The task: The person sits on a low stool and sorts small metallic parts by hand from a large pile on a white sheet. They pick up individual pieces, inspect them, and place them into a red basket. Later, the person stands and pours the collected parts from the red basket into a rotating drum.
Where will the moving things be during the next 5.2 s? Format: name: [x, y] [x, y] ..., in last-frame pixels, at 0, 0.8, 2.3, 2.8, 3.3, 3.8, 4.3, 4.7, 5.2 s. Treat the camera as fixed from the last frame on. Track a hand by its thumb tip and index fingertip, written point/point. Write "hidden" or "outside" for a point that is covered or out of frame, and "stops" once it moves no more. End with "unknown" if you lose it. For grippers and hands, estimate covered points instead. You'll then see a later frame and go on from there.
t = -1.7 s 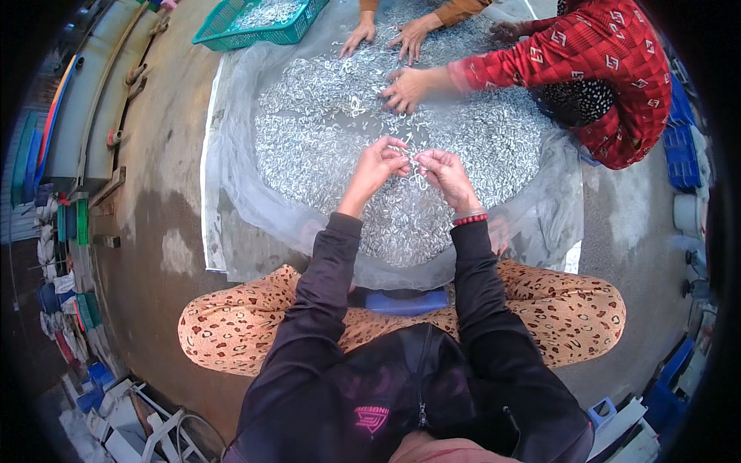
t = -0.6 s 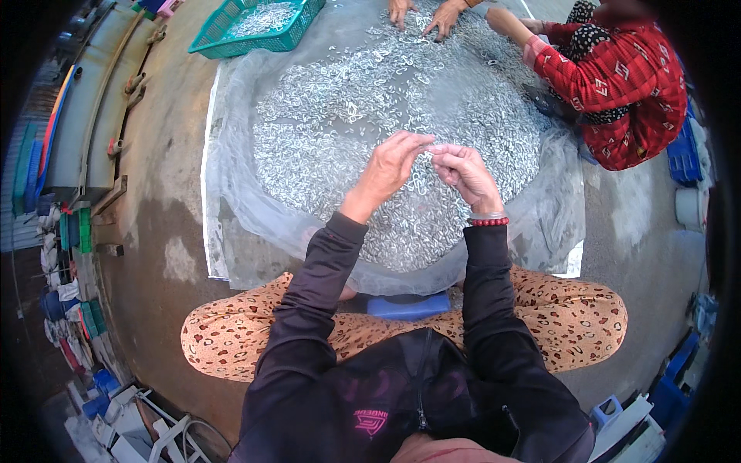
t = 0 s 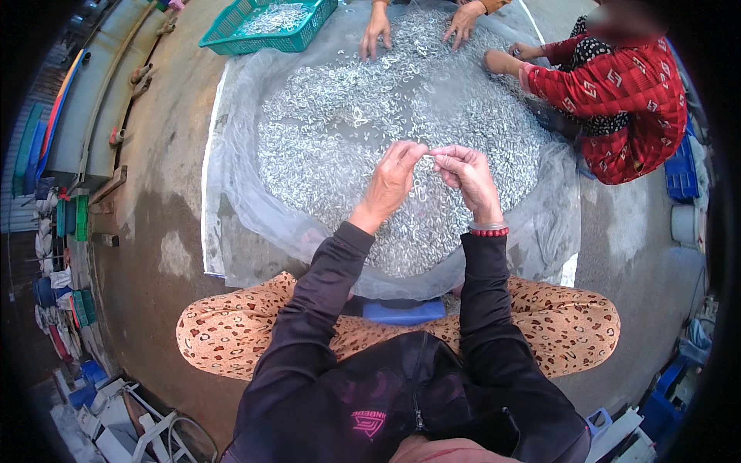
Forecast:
small bunch of silver metal hooks: [433, 155] [439, 162] hidden hidden hidden [463, 183] [451, 183] [441, 183] [428, 184]
small bunch of silver metal hooks: hidden [411, 168] hidden hidden hidden hidden hidden hidden [396, 154]
left hand: [417, 157]/[424, 147] [411, 150]/[423, 155] [405, 178]/[399, 180] [394, 174]/[390, 168] [395, 174]/[396, 173] [415, 159]/[409, 162] [397, 166]/[390, 165] [392, 162]/[389, 163] [405, 152]/[408, 146]
right hand: [438, 157]/[432, 153] [446, 162]/[436, 151] [452, 178]/[447, 178] [425, 187]/[424, 193] [420, 181]/[421, 184] [465, 170]/[459, 170] [427, 169]/[422, 173] [400, 180]/[402, 178] [430, 165]/[417, 161]

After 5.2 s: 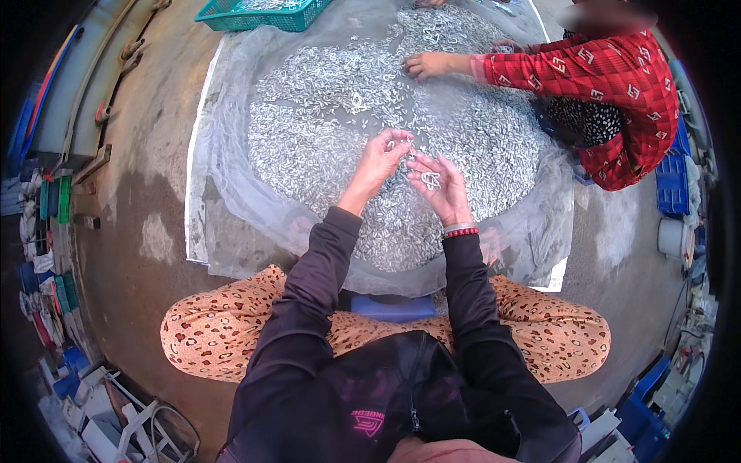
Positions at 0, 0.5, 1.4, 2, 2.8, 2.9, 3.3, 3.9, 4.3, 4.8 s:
small bunch of silver metal hooks: [430, 179] [440, 173] [438, 161] [454, 175] [421, 175] [416, 175] [399, 175] [421, 158] [458, 161] [459, 161]
small bunch of silver metal hooks: [399, 146] hidden hidden hidden hidden hidden hidden hidden [329, 150] [342, 151]
left hand: [409, 145]/[412, 139] [412, 151]/[413, 144] [414, 159]/[411, 155] [375, 173]/[373, 166] [364, 162]/[358, 163] [365, 158]/[362, 160] [378, 149]/[380, 136] [371, 144]/[381, 128] [328, 131]/[340, 136] [368, 163]/[363, 162]
right hand: [433, 161]/[419, 155] [436, 154]/[431, 154] [438, 156]/[432, 149] [452, 165]/[440, 150] [388, 172]/[391, 168] [398, 168]/[396, 165] [405, 158]/[388, 154] [417, 143]/[412, 131] [464, 148]/[450, 140] [399, 159]/[404, 156]

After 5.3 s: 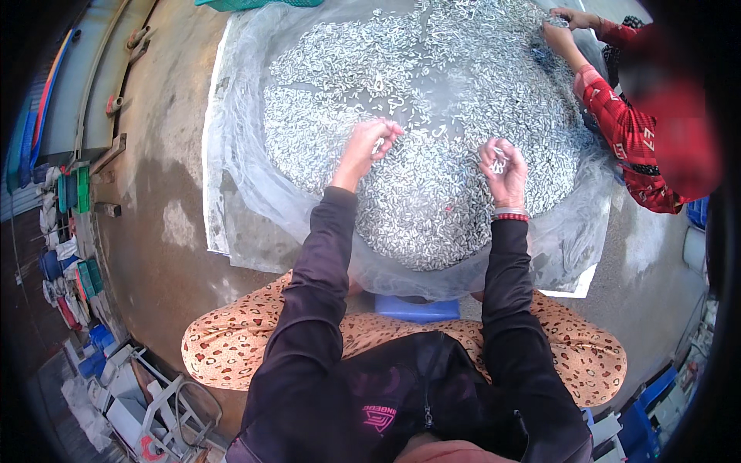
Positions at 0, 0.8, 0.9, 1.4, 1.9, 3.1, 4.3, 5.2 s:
small bunch of silver metal hooks: [499, 161] hidden hidden hidden [529, 181] [415, 142] hidden hidden
small bunch of silver metal hooks: [379, 145] [378, 106] hidden hidden hidden [413, 141] hidden hidden
left hand: [388, 136]/[396, 135] [379, 86]/[393, 88] [396, 94]/[397, 94] [399, 111]/[395, 107] [403, 109]/[400, 107] [391, 129]/[409, 120] [410, 151]/[397, 139] [393, 162]/[402, 155]
right hand: [502, 145]/[497, 153] [449, 148]/[445, 142] [448, 148]/[444, 142] [459, 120]/[459, 125] [533, 160]/[528, 151] [432, 134]/[432, 116] [406, 144]/[405, 131] [453, 182]/[448, 168]

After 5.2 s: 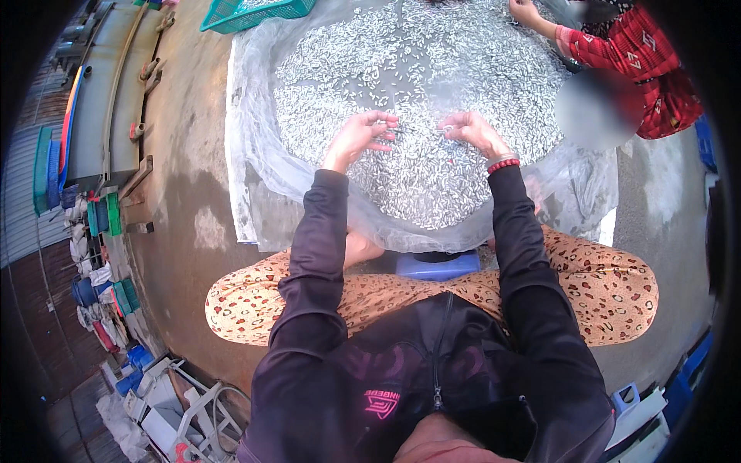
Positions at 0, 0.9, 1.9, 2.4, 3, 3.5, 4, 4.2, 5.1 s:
small bunch of silver metal hooks: hidden hidden [440, 93] [435, 80] [431, 66] [464, 92] [443, 100] [413, 96] [363, 34]
left hand: [388, 125]/[395, 120] [406, 162]/[401, 158] [360, 70]/[360, 79] [353, 57]/[353, 65] [389, 88]/[384, 86] [373, 50]/[371, 50] [376, 68]/[368, 62] [384, 74]/[384, 62] [325, 93]/[326, 88]
right hand: [448, 137]/[441, 127] [436, 107]/[436, 105] [440, 74]/[430, 75] [391, 59]/[394, 55] [419, 59]/[428, 62] [473, 78]/[461, 63] [461, 80]/[432, 70] [435, 71]/[398, 64] [362, 16]/[350, 20]

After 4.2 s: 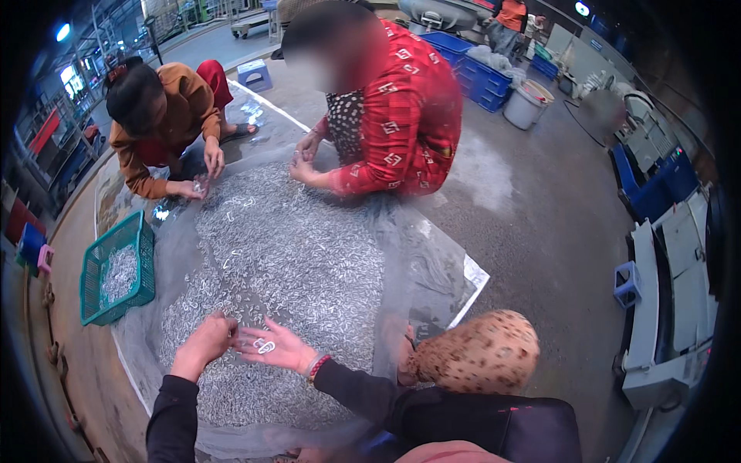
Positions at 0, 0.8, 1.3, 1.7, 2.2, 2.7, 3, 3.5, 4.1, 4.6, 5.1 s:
small bunch of silver metal hooks: [264, 345] [203, 309] hidden hidden hidden hidden hidden hidden hidden hidden hidden
handful of small silver metal parts: hidden hidden hidden [227, 336] [248, 349] [253, 356] hidden hidden hidden hidden hidden
small bunch of silver metal hooks: hidden hidden hidden hidden hidden hidden hidden hidden [288, 349] [284, 353] [303, 336]
left hand: [235, 342]/[229, 332] [208, 371]/[206, 365] [197, 337]/[176, 324] [217, 333]/[203, 328] [238, 339]/[242, 337] [228, 358]/[232, 349] [219, 360]/[229, 352] [273, 358]/[273, 352] [278, 361]/[272, 355] [245, 352]/[253, 353] [267, 354]/[265, 355]
right hand: [264, 315]/[238, 328] [194, 294]/[188, 300] [203, 307]/[200, 289] [234, 344]/[222, 325] [252, 347]/[249, 340] [273, 350]/[261, 342] [271, 333]/[266, 332] [277, 329]/[272, 333] [281, 330]/[275, 330] [279, 336]/[277, 341] [287, 315]/[272, 320]

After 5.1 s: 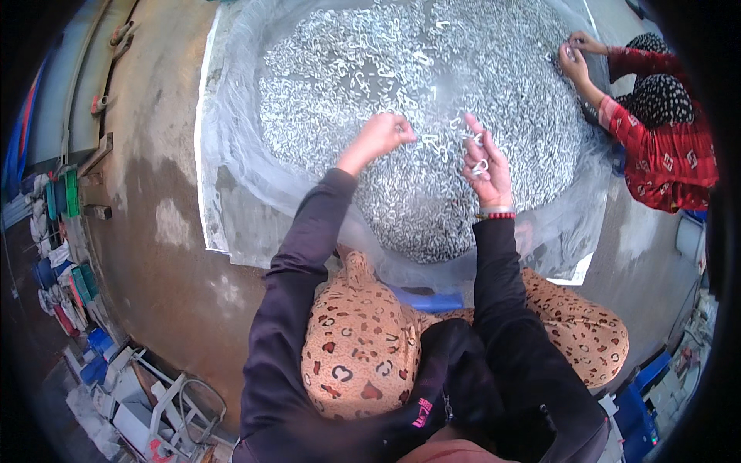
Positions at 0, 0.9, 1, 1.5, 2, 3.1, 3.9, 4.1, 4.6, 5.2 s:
small bunch of silver metal hooks: [478, 166] [466, 160] [465, 157] [458, 144] hidden [456, 124] [457, 131] [458, 133] [453, 126] [448, 117]
small bunch of silver metal hooks: hidden hidden hidden [380, 119] hidden [363, 118] [359, 114] [358, 114] [364, 99] hidden
left hand: [412, 137]/[406, 135] [416, 146]/[409, 137] [410, 136]/[402, 131] [383, 118]/[399, 112] [428, 137]/[424, 129] [376, 128]/[375, 125] [387, 134]/[380, 128] [378, 118]/[372, 120] [375, 89]/[375, 90] [388, 123]/[383, 116]
right hand: [488, 133]/[462, 119] [476, 139]/[461, 129] [467, 143]/[461, 135] [459, 137]/[459, 136] [463, 119]/[460, 114] [436, 132]/[444, 131] [429, 139]/[434, 142] [450, 115]/[453, 125] [402, 117]/[409, 110] [439, 106]/[427, 95]

